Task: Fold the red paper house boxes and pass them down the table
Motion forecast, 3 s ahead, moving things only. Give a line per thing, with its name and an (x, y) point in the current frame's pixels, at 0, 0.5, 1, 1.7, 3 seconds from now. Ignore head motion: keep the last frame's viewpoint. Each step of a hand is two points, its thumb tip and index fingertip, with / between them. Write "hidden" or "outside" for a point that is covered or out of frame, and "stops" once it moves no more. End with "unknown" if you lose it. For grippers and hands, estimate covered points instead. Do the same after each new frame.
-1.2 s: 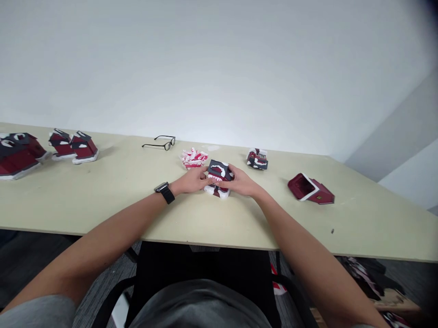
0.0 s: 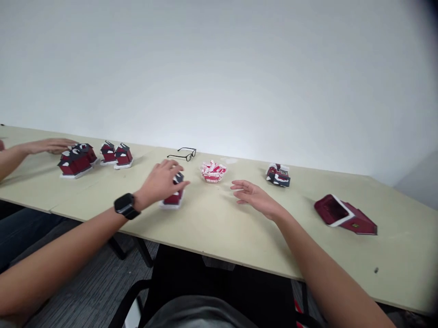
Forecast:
red paper house with dark roof: (174, 190) (90, 161) stops
red paper house with dark roof: (278, 175) (278, 175) (278, 174) (269, 182) (263, 196)
left hand: (189, 182)/(183, 172) (148, 163)/(143, 153) (219, 174)/(218, 172) (215, 171)/(216, 175) (216, 165)/(216, 166)
right hand: (234, 192)/(231, 184) (244, 186)/(239, 181) (270, 185)/(275, 173) (273, 175)/(268, 172) (253, 184)/(261, 174)

